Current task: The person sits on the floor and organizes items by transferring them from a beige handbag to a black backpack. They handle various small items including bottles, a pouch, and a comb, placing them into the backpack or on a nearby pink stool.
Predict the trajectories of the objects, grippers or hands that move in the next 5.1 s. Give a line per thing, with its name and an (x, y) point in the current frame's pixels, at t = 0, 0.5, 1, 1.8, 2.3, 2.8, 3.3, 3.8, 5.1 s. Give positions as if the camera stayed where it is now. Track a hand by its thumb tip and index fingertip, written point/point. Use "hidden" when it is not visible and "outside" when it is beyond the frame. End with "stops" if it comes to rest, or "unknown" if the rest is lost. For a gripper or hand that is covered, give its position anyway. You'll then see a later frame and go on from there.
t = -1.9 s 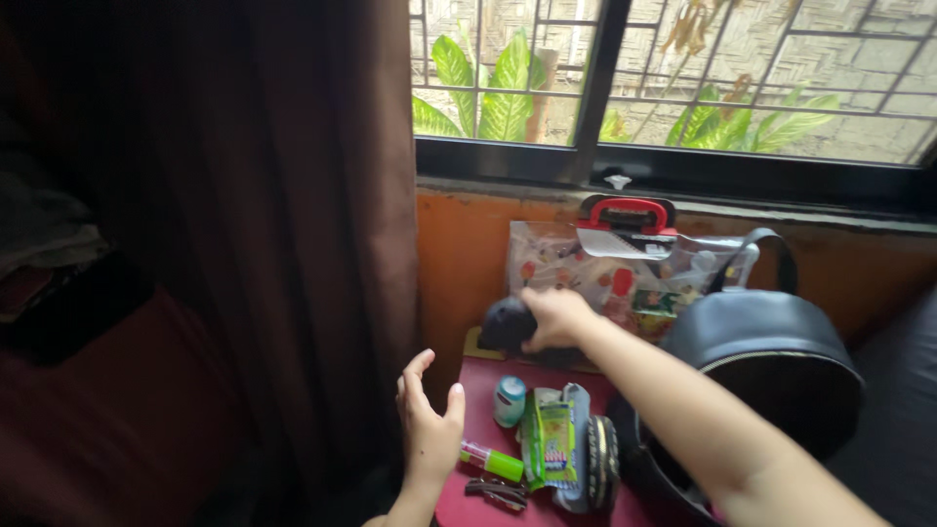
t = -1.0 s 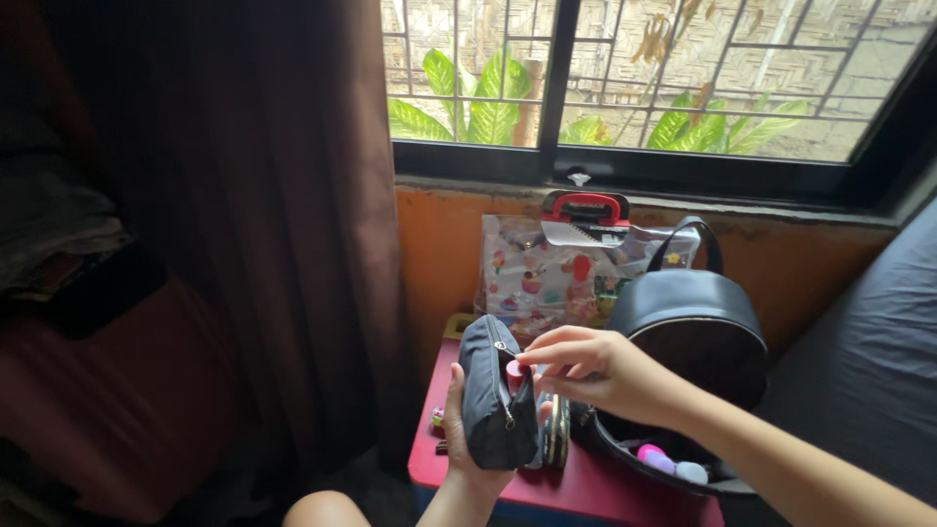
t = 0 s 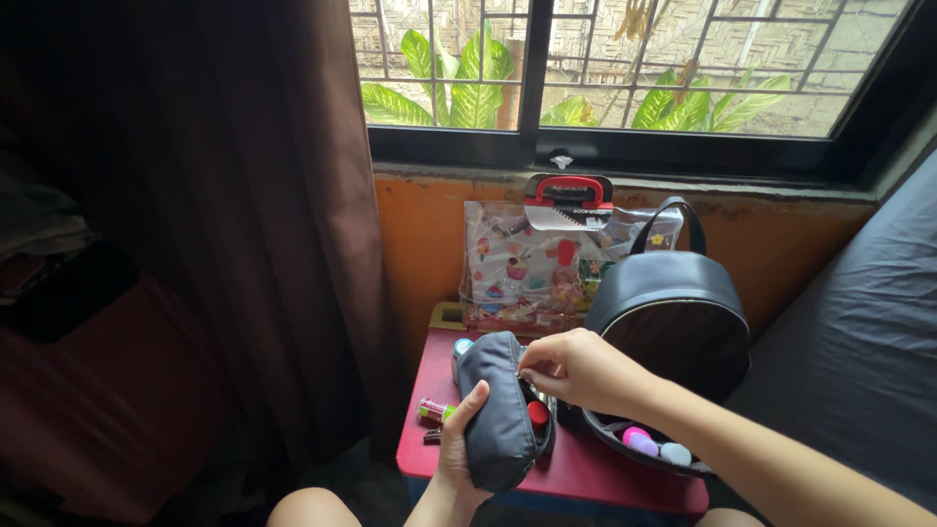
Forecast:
black zippered pouch: (499, 411) (510, 416) (534, 371) (681, 375) (652, 402) (618, 369) hidden hidden hidden
black backpack: (663, 356) (663, 356) (663, 356) (663, 356) (667, 370) (663, 366) (660, 387) (637, 374) (646, 370)
left hand: (481, 381)/(518, 383) (489, 383)/(528, 386) (522, 348)/(534, 336) (626, 335)/(638, 267) (633, 272)/(640, 264) (622, 286)/(629, 268) (660, 295)/(662, 263) (620, 378)/(642, 357) (637, 390)/(635, 380)
right hand: (526, 382)/(526, 372) (547, 401)/(545, 394) (570, 344)/(566, 325) (732, 407)/(693, 342) (697, 419)/(655, 375) (642, 386)/(622, 340) (643, 394)/(619, 357) (658, 321)/(655, 307) (722, 419)/(735, 421)

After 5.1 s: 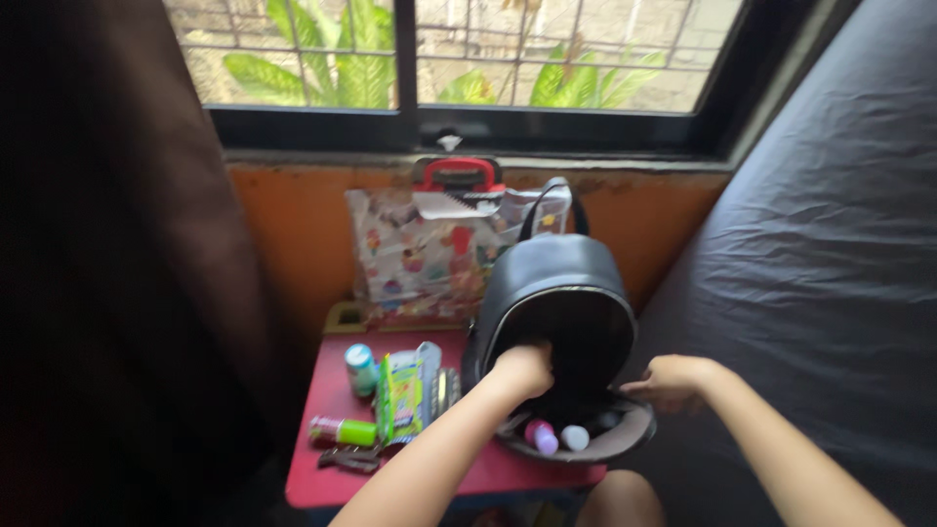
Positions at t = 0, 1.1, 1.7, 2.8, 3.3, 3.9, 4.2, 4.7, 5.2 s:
flat gray-blue case: (427, 384) (427, 384) (427, 384) (427, 384) (435, 391) (429, 358) (453, 273) (585, 348) hidden
black backpack: (558, 346) (539, 353) (545, 357) (555, 346) stops
left hand: (548, 368)/(547, 357) (602, 362)/(597, 359) (617, 376)/(616, 374) (429, 323)/(432, 319) (414, 436)/(403, 377) (433, 457)/(404, 372) (437, 452)/(408, 380) (483, 376)/(466, 363) (566, 372)/(575, 367)
right hand: (625, 388)/(638, 387) (653, 351)/(609, 348) (619, 353)/(595, 365) (619, 317)/(621, 289) (426, 326)/(431, 322) (423, 310)/(439, 302) (481, 245)/(471, 212) (598, 342)/(586, 324) (590, 320)/(582, 305)

